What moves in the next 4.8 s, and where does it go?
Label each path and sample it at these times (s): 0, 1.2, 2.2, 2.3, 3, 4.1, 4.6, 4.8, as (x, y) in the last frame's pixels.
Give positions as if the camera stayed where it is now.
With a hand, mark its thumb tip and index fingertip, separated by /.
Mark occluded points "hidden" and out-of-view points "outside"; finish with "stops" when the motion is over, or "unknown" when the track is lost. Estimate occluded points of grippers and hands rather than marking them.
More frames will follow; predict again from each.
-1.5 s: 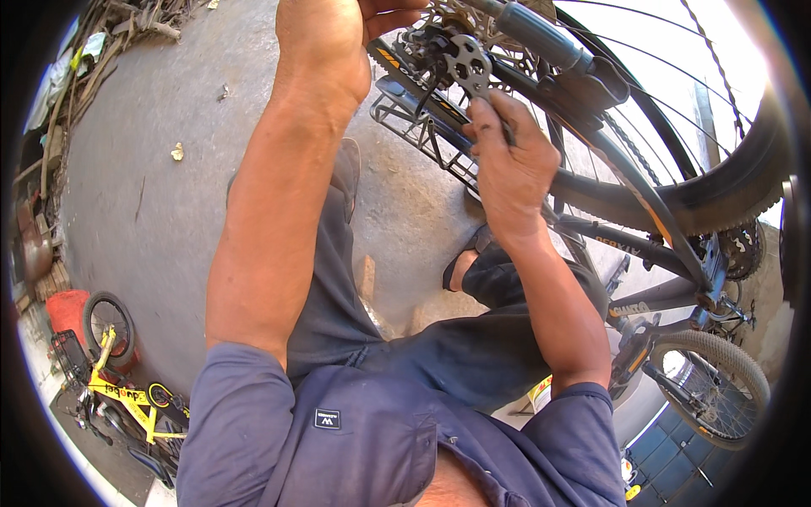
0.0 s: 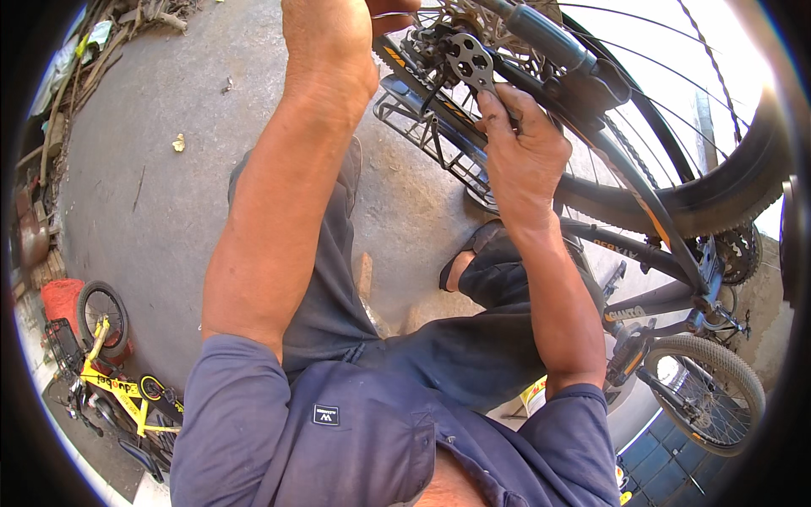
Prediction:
right hand: (482, 100)/(489, 87) (480, 106)/(490, 88) (481, 106)/(489, 87) (487, 102)/(494, 82) (485, 92)/(492, 67) (486, 100)/(490, 87) (470, 99)/(474, 94) (482, 94)/(488, 82)

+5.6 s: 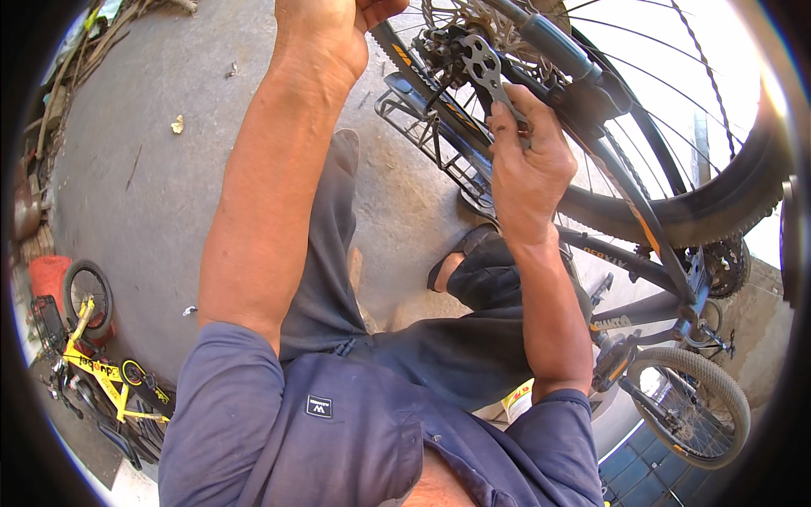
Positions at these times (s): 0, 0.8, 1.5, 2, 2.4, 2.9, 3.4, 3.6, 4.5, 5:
flat metal multi-hole wrench: (498, 93) (474, 97) (475, 99) (491, 89) (503, 96) (484, 101) (491, 94) (494, 89) (498, 93) (485, 93)
right hand: (495, 112)/(505, 91) (465, 107)/(464, 103) (462, 103)/(458, 107) (487, 102)/(499, 94) (502, 115)/(512, 105) (470, 109)/(476, 105) (483, 105)/(494, 102) (488, 102)/(502, 97) (502, 113)/(510, 98) (486, 106)/(482, 106)

